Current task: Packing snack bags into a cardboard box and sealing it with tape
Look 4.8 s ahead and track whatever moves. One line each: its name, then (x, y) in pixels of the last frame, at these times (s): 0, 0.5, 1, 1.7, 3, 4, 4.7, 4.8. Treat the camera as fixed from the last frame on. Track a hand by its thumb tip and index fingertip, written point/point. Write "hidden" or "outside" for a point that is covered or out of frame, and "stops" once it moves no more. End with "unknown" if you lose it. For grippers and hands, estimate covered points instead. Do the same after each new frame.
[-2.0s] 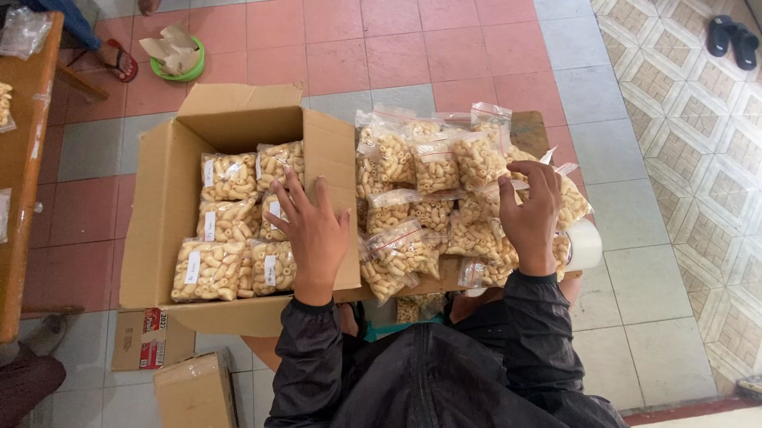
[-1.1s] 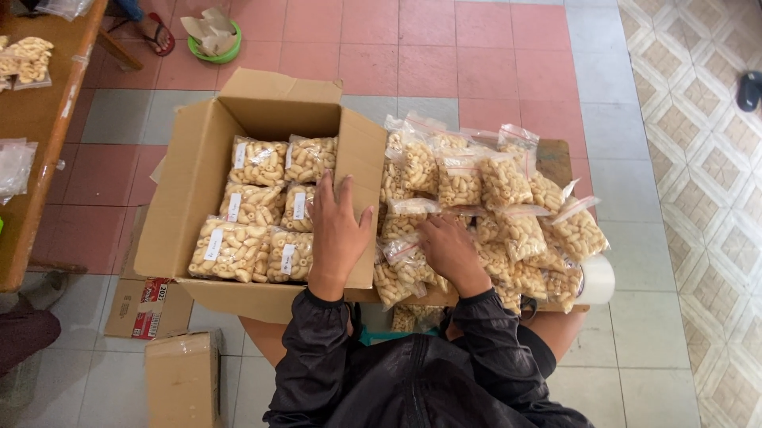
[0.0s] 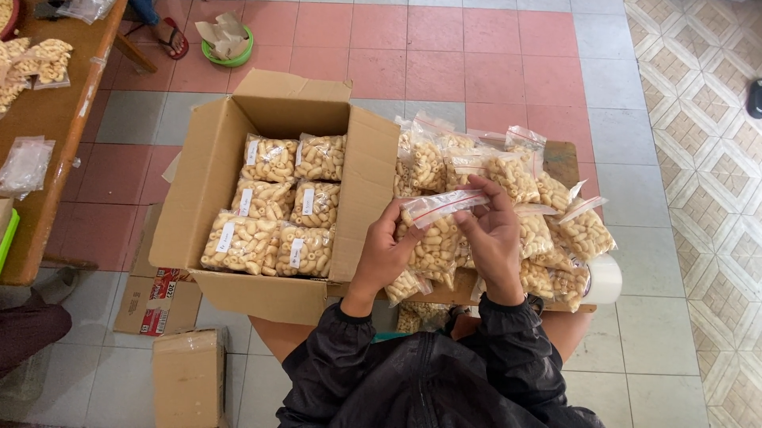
clear zip bag of puffed snacks: (436, 238) (435, 239) (415, 241) (439, 221) (345, 201) (256, 241) (237, 241) (237, 241)
left hand: (426, 225)/(426, 207) (427, 234)/(429, 216) (406, 215)/(409, 206) (401, 209)/(410, 198) (337, 217)/(325, 188) (231, 248)/(227, 239) (261, 226)/(251, 210) (308, 220)/(299, 206)
right hand: (455, 211)/(471, 179) (460, 205)/(457, 206) (426, 241)/(421, 237) (436, 237)/(450, 209) (346, 223)/(345, 181) (269, 262)/(265, 221) (319, 252)/(312, 207) (356, 222)/(352, 189)

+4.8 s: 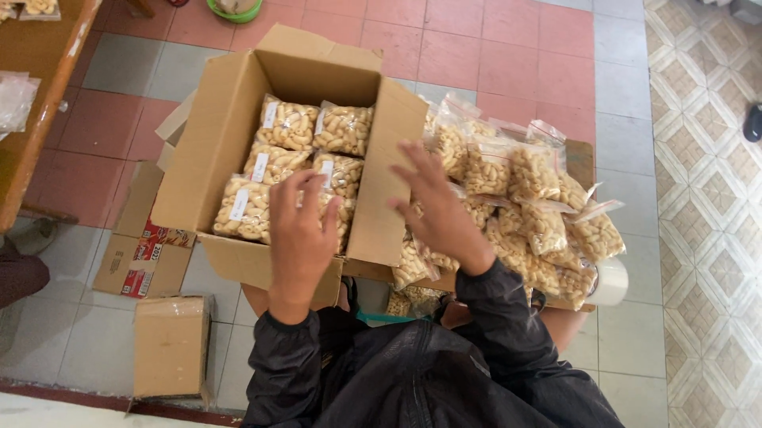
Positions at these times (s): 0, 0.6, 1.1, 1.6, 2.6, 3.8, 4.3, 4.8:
clear zip bag of puffed snacks: (487, 168) (487, 168) (477, 181) (477, 225) (463, 222) (447, 227) (496, 207) (473, 211)
left hand: (337, 194)/(329, 178) (400, 201)/(394, 184) (405, 200)/(401, 184) (475, 211)/(479, 198) (442, 193)/(444, 191) (445, 189)/(446, 176) (467, 213)/(466, 182) (465, 236)/(467, 192)
right hand: (386, 201)/(386, 167) (479, 183)/(483, 160) (514, 164)/(507, 158) (501, 199)/(498, 190) (486, 218)/(494, 195) (428, 258)/(448, 206) (528, 224)/(501, 206) (501, 219)/(565, 167)

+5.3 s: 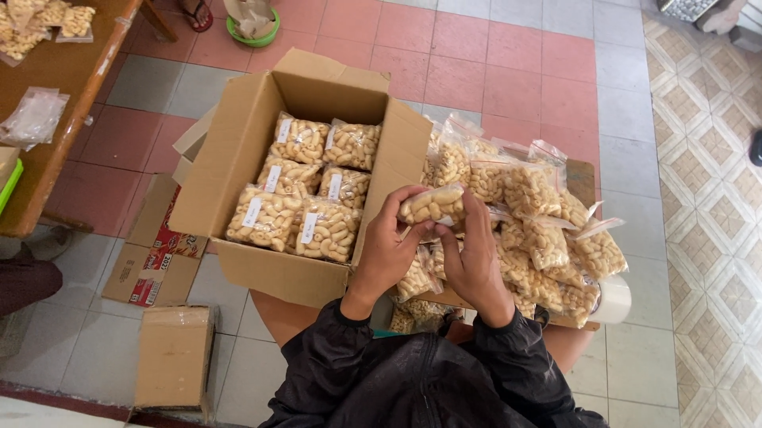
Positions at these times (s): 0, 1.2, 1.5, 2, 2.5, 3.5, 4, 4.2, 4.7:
clear zip bag of puffed snacks: (433, 206) (340, 182) (339, 180) (334, 187) stops
left hand: (432, 220)/(421, 185) (326, 213)/(270, 188) (325, 214)/(275, 190) (325, 217)/(279, 189) (322, 223)/(278, 189) (332, 217)/(282, 190) (332, 218)/(283, 192) (330, 215)/(280, 189) (419, 223)/(403, 176)
right hand: (441, 227)/(460, 190) (331, 181)/(321, 165) (335, 183)/(325, 150) (300, 203)/(299, 162) (301, 231)/(301, 172) (334, 264)/(298, 175) (329, 266)/(293, 170) (324, 263)/(325, 195) (454, 261)/(474, 212)

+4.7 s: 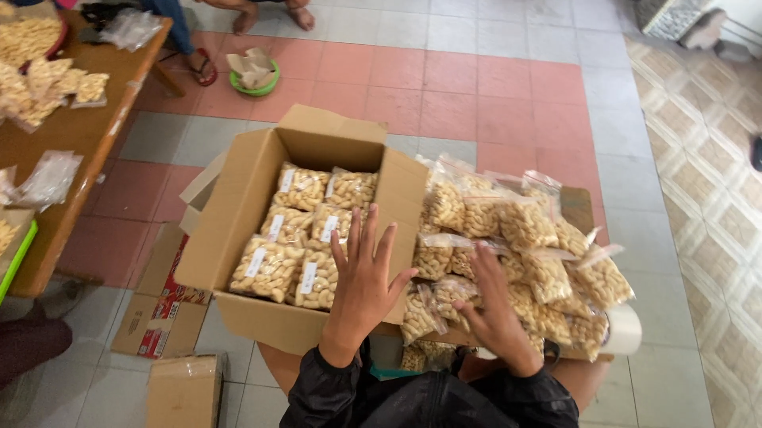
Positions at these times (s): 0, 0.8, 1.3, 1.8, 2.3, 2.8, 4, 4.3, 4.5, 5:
clear zip bag of puffed snacks: (526, 222) (526, 222) (526, 222) (522, 219) (527, 218) (472, 221) (445, 286) (449, 290) (452, 289) (453, 295)
left hand: (416, 267)/(396, 223) (426, 265)/(412, 240) (427, 265)/(413, 242) (427, 265)/(412, 242) (426, 265)/(411, 242) (447, 275)/(429, 226) (434, 253)/(447, 263) (445, 261)/(450, 269) (451, 274)/(452, 261) (454, 279)/(451, 260)
right hand: (454, 303)/(469, 253) (510, 248)/(548, 216) (515, 243)/(535, 221) (518, 244)/(536, 224) (523, 241)/(541, 222) (474, 256)/(490, 238) (472, 262)/(470, 253) (457, 270)/(466, 255) (465, 263)/(477, 253) (462, 271)/(462, 266)

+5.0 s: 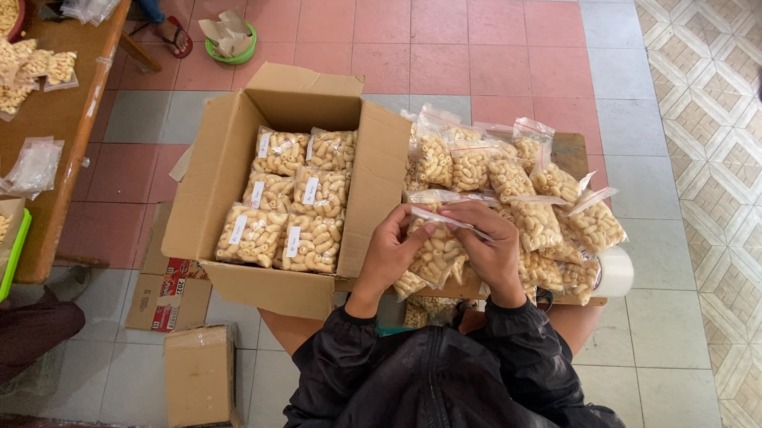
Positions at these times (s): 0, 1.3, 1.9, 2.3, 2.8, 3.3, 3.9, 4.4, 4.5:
clear zip bag of puffed snacks: (436, 247) (463, 216) (410, 213) (347, 192) (270, 157) (263, 187) stops
left hand: (435, 230)/(432, 212) (424, 226)/(416, 199) (399, 234)/(393, 194) (332, 218)/(302, 190) (247, 225)/(223, 210) (263, 227)/(233, 214) (276, 232)/(230, 209) stops
right hand: (442, 222)/(442, 217) (489, 229)/(485, 190) (406, 227)/(418, 165) (347, 205)/(344, 172) (261, 158)/(249, 131) (229, 190)/(221, 166) (225, 230)/(228, 177) stops

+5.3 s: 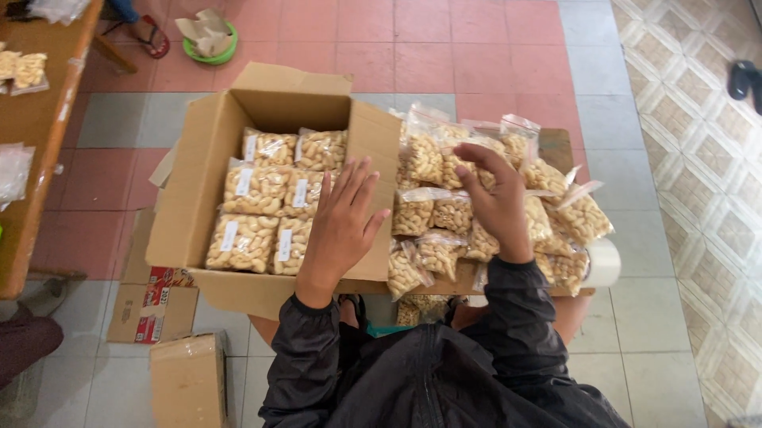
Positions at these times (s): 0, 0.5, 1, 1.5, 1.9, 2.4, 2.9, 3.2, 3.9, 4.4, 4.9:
clear zip bag of puffed snacks: (536, 219) (536, 219) (531, 192) (440, 200) (426, 196) (436, 206) (436, 216) (438, 213) (396, 227) (398, 205) (364, 155)
left hand: (391, 211)/(378, 175) (391, 222)/(382, 200) (390, 217)/(383, 196) (422, 206)/(430, 198) (412, 199)/(415, 177) (433, 207)/(435, 198) (420, 207)/(423, 203) (418, 208)/(417, 206) (370, 190)/(377, 192) (364, 194)/(376, 173) (365, 223)/(341, 178)
right hand: (454, 169)/(458, 145) (496, 232)/(521, 189) (538, 198)/(553, 169) (469, 214)/(466, 175) (460, 201)/(450, 185) (453, 201)/(451, 198) (474, 196)/(480, 188) (445, 224)/(464, 197) (373, 268)/(411, 196) (402, 227)/(423, 187) (360, 178)/(380, 125)

